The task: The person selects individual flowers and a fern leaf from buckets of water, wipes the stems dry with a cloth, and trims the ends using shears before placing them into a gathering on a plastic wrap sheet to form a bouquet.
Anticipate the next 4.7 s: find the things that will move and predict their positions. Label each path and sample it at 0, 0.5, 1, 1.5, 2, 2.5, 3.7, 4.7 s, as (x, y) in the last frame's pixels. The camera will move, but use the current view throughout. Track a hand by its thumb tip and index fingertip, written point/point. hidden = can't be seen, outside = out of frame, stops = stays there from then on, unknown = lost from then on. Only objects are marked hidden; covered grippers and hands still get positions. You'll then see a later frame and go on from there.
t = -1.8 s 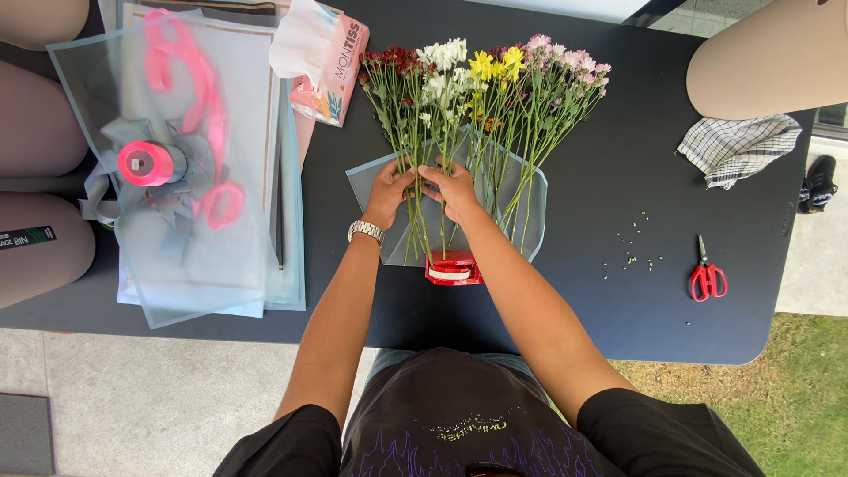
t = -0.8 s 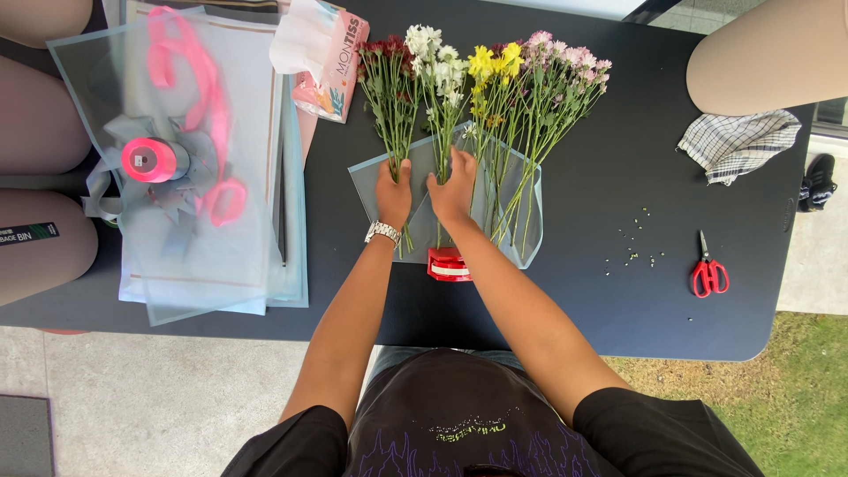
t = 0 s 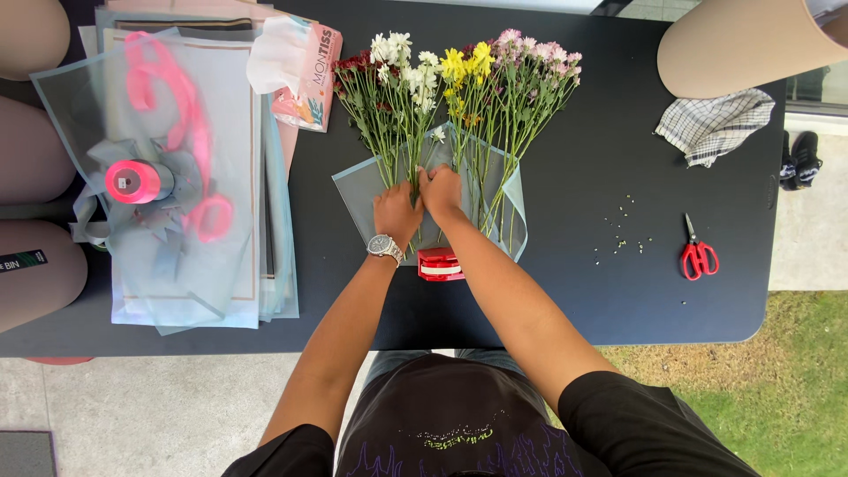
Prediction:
white flower bunch: (412, 113) (411, 116) (419, 120) (418, 129) stops
left hand: (421, 193)/(409, 192) (416, 199)/(404, 190) (425, 204)/(417, 210) (430, 213)/(422, 218) (405, 348)/(398, 339) (404, 464)/(404, 464) (251, 444)/(258, 438) outside
right hand: (420, 169)/(431, 177) (424, 165)/(425, 169) (441, 176)/(440, 175) (520, 228)/(520, 221) (508, 341)/(503, 336) (449, 364)/(450, 363) (230, 412)/(235, 404) outside

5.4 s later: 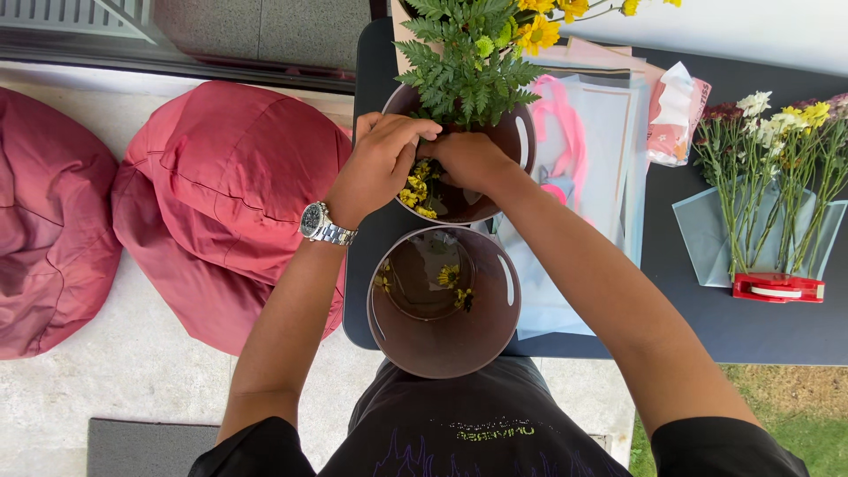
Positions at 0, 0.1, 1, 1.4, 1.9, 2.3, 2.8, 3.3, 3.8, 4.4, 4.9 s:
sprig of small yellow flowers: (419, 186) (419, 185) (484, 123) (406, 119) (392, 106) (394, 99) (389, 113) (436, 114) (699, 204) outside outside
left hand: (411, 137)/(437, 127) (408, 133)/(433, 125) (456, 168)/(458, 144) (462, 153)/(461, 149) (426, 134)/(428, 131) (429, 133)/(435, 128) (427, 139)/(432, 135) (458, 146)/(457, 138) (708, 240)/(697, 220) outside outside
right hand: (442, 170)/(430, 158) (441, 172)/(430, 165) (481, 140)/(490, 129) (493, 137)/(490, 102) (501, 153)/(467, 118) (460, 178)/(448, 139) (493, 145)/(442, 163) (502, 175)/(464, 149) (657, 270)/(626, 249) outside/(816, 459) outside

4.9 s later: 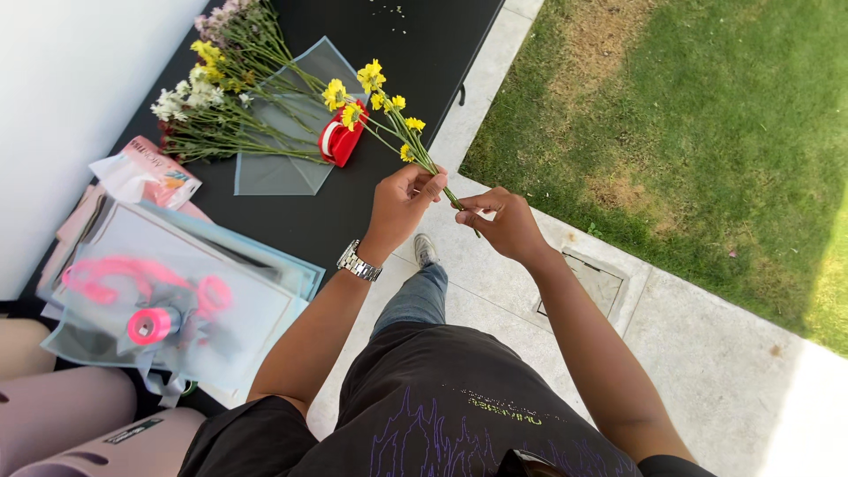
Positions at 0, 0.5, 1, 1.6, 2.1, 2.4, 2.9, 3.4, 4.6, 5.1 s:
sprig of small yellow flowers: (401, 135) (416, 48) (368, 54) (374, 53) (394, 73) (383, 38) (408, 35) (435, 104) (442, 137) (439, 136)
black and white checked cloth: outside outside outside outside outside outside (379, 17) (408, 66) (403, 121) (409, 97)
left hand: (443, 178)/(443, 173) (449, 97)/(449, 93) (405, 46)/(401, 43) (374, 41)/(377, 53) (396, 63)/(397, 71) (380, 35)/(384, 41) (396, 33)/(414, 20) (424, 105)/(443, 97) (430, 132)/(458, 129) (427, 133)/(454, 127)
right hand: (458, 216)/(457, 202) (476, 106)/(473, 103) (438, 27)/(436, 34) outside outside outside outside/(399, 35) (396, 37)/(412, 79) (389, 82)/(384, 123) (393, 67)/(392, 106)

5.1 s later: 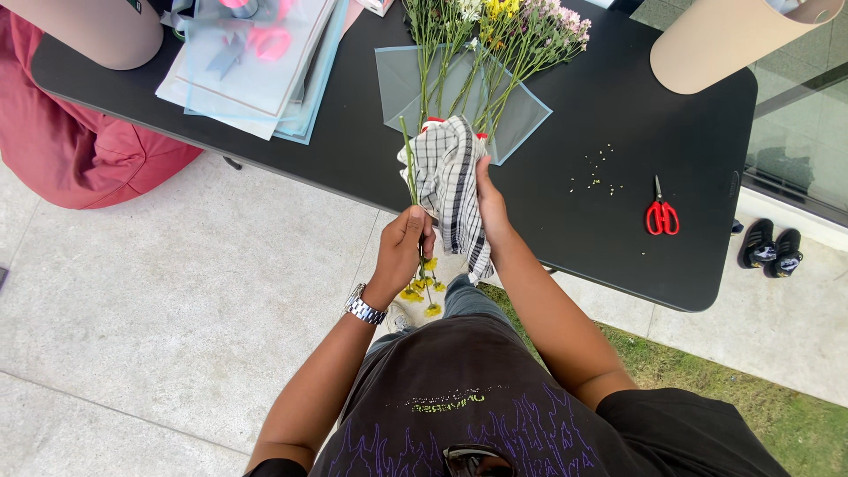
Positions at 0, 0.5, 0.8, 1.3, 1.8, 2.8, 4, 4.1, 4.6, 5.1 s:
sprig of small yellow flowers: (419, 223) (447, 227) (455, 226) (448, 252) (448, 242) (527, 192) (603, 165) (610, 163) (592, 176) (585, 181)
black and white checked cloth: (450, 183) (459, 197) (466, 207) (468, 194) (468, 197) (661, 158) (692, 102) stops
red-handled shears: (661, 212) (661, 212) (661, 212) (661, 212) (661, 212) (661, 212) (660, 216) (666, 200) (659, 177) (667, 165)
left hand: (419, 209)/(433, 239) (448, 202)/(459, 236) (455, 205)/(468, 243) (455, 221)/(462, 252) (451, 219)/(456, 252) (532, 186)/(533, 202) (620, 152)/(618, 168) (627, 151)/(622, 168) (615, 158)/(610, 173) (613, 166)/(605, 177)
right hand: (466, 156)/(453, 172) (482, 186)/(459, 218) (477, 191)/(459, 223) (476, 168)/(466, 177) (499, 165)/(486, 175) (692, 151)/(670, 148) (640, 231)/(649, 238) (642, 224)/(647, 224) (650, 188)/(620, 208) (650, 175)/(634, 205)

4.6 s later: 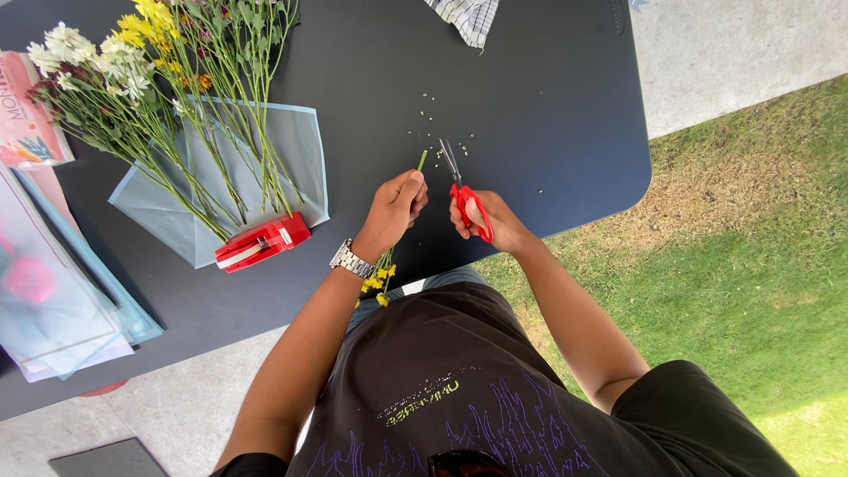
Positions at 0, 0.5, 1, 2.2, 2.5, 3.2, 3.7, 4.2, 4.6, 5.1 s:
sprig of small yellow flowers: (400, 223) (398, 231) (399, 231) (395, 233) (376, 225) (355, 168) (261, 116) (203, 105) (201, 87) (193, 94)
red-handled shears: (462, 196) (455, 197) (458, 197) (483, 161) (539, 115) (543, 122) stops
left hand: (413, 173)/(418, 199) (419, 179)/(417, 207) (425, 181)/(422, 206) (424, 177)/(427, 203) (419, 178)/(423, 178) (428, 250)/(428, 248) (306, 225)/(292, 201) (231, 175)/(221, 162) (207, 210)/(211, 195) (193, 284)/(200, 273)
right hand: (470, 194)/(458, 221) (451, 202)/(464, 227) (449, 203)/(467, 226) (477, 176)/(491, 186) (533, 131)/(553, 121) (405, 195)/(393, 206) (284, 171)/(285, 156) (211, 142)/(231, 120) (227, 138)/(239, 121) (227, 147)/(244, 144)

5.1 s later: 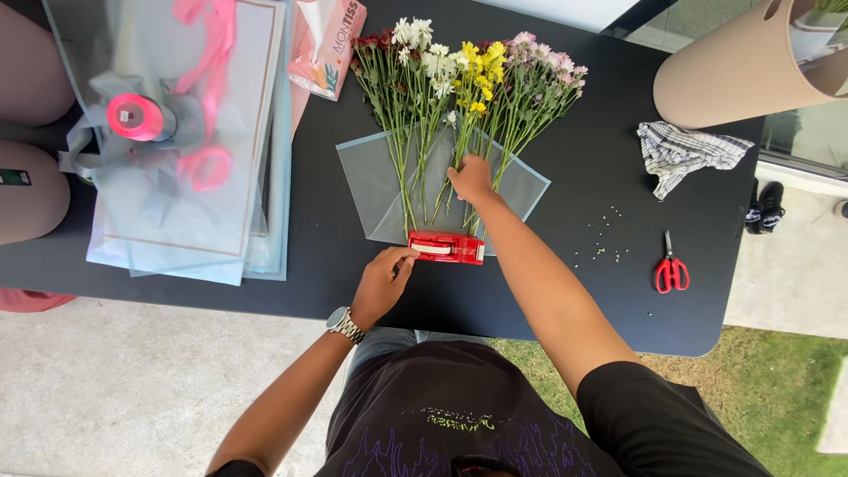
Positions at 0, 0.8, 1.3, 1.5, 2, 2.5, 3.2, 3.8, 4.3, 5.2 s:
sprig of small yellow flowers: (468, 126) (474, 142) (468, 148) stops
left hand: (412, 263)/(421, 257) (427, 188)/(418, 188) (413, 211)/(409, 206) (393, 276)/(389, 279) (439, 343)/(421, 355) (358, 386)/(354, 382) (241, 457)/(246, 451) (226, 455)/(234, 452) (42, 374)/(56, 364) outside
right hand: (453, 171)/(462, 175) (462, 176)/(465, 183) (487, 211)/(483, 206) (519, 287)/(513, 283) (473, 374)/(471, 364) (508, 373)/(514, 379) (327, 357)/(330, 354) (304, 340)/(326, 354) (122, 347)/(146, 352) outside

